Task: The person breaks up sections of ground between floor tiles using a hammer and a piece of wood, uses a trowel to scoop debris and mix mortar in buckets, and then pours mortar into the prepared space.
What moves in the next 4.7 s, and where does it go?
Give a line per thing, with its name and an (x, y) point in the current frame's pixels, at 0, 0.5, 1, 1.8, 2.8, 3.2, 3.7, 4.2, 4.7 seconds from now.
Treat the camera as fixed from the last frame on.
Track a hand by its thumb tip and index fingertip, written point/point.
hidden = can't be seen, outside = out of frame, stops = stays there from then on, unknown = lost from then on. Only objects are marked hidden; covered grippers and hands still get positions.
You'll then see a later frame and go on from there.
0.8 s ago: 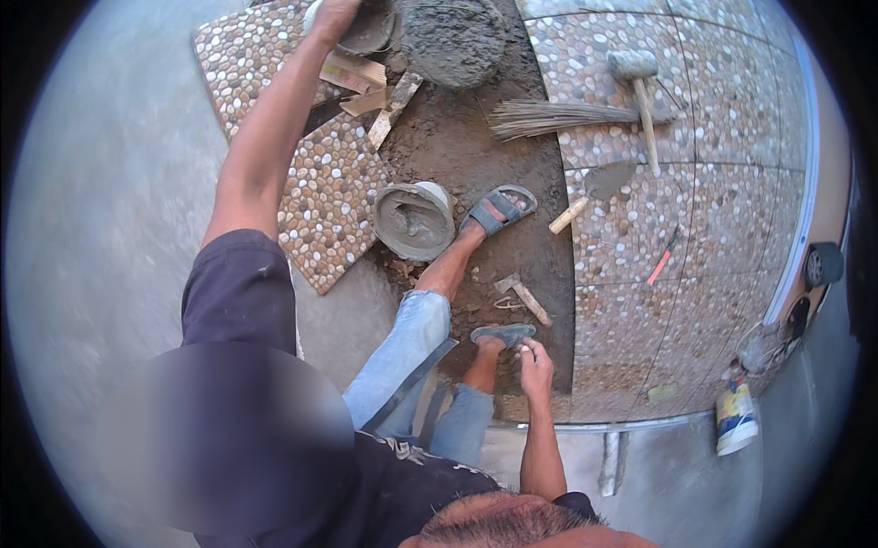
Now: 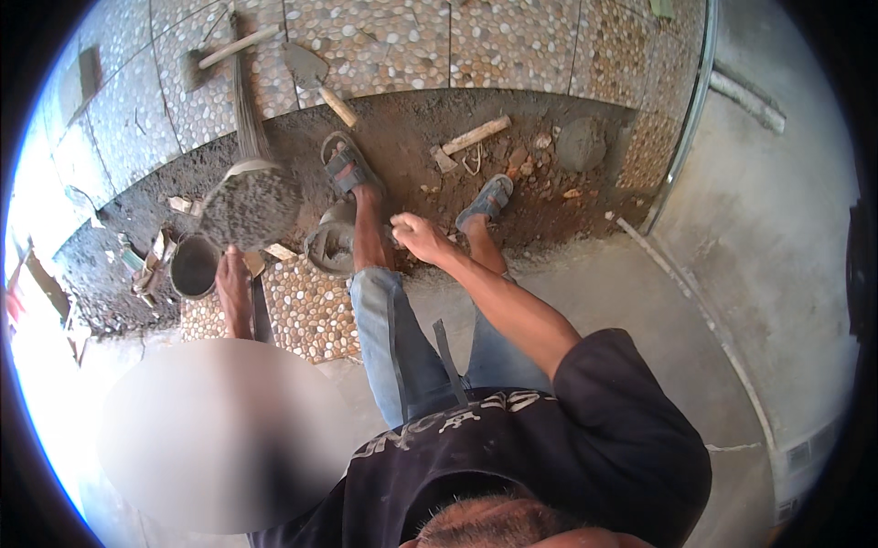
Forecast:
white mortar bucket: (251, 205) (495, 188) (575, 205) (531, 158) (589, 205) (620, 235) (592, 212) (554, 203) (201, 206)
left hand: (232, 247)/(246, 257) (533, 254)/(513, 249) (591, 225)/(577, 217) (530, 126)/(525, 119) (575, 175)/(567, 174) (617, 206)/(610, 203) (596, 228)/(599, 224) (569, 248)/(576, 241) (202, 240)/(197, 234)
right hand: (398, 229)/(397, 219) (531, 209)/(519, 207) (575, 249)/(551, 245) (557, 189)/(559, 185) (619, 241)/(618, 240) (612, 251)/(612, 250) (590, 239)/(583, 234) (557, 239)/(546, 234) (568, 219)/(563, 212)

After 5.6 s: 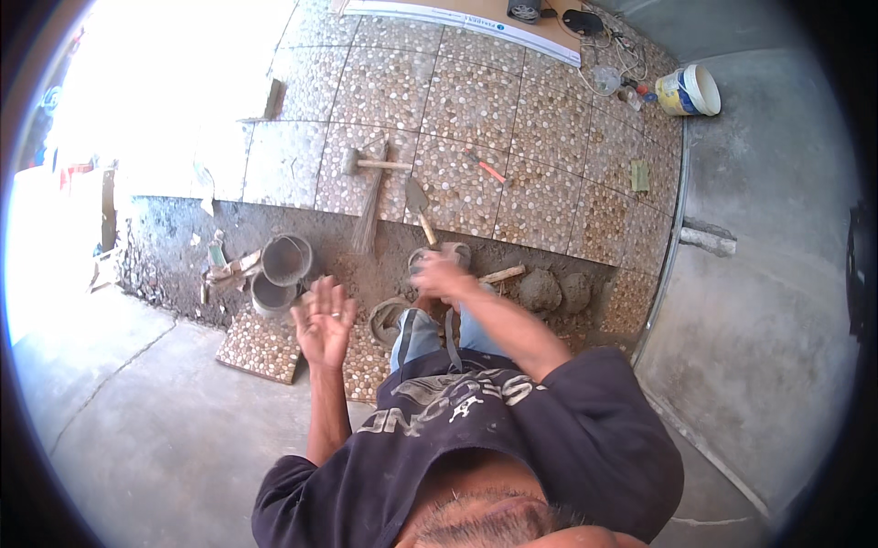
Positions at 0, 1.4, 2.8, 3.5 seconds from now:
left hand: (288, 310)/(317, 288) (378, 103)/(376, 118) (474, 73)/(482, 91) (479, 33)/(490, 49)
right hand: (406, 281)/(401, 267) (615, 105)/(613, 113) outside (539, 2)/(544, 5)

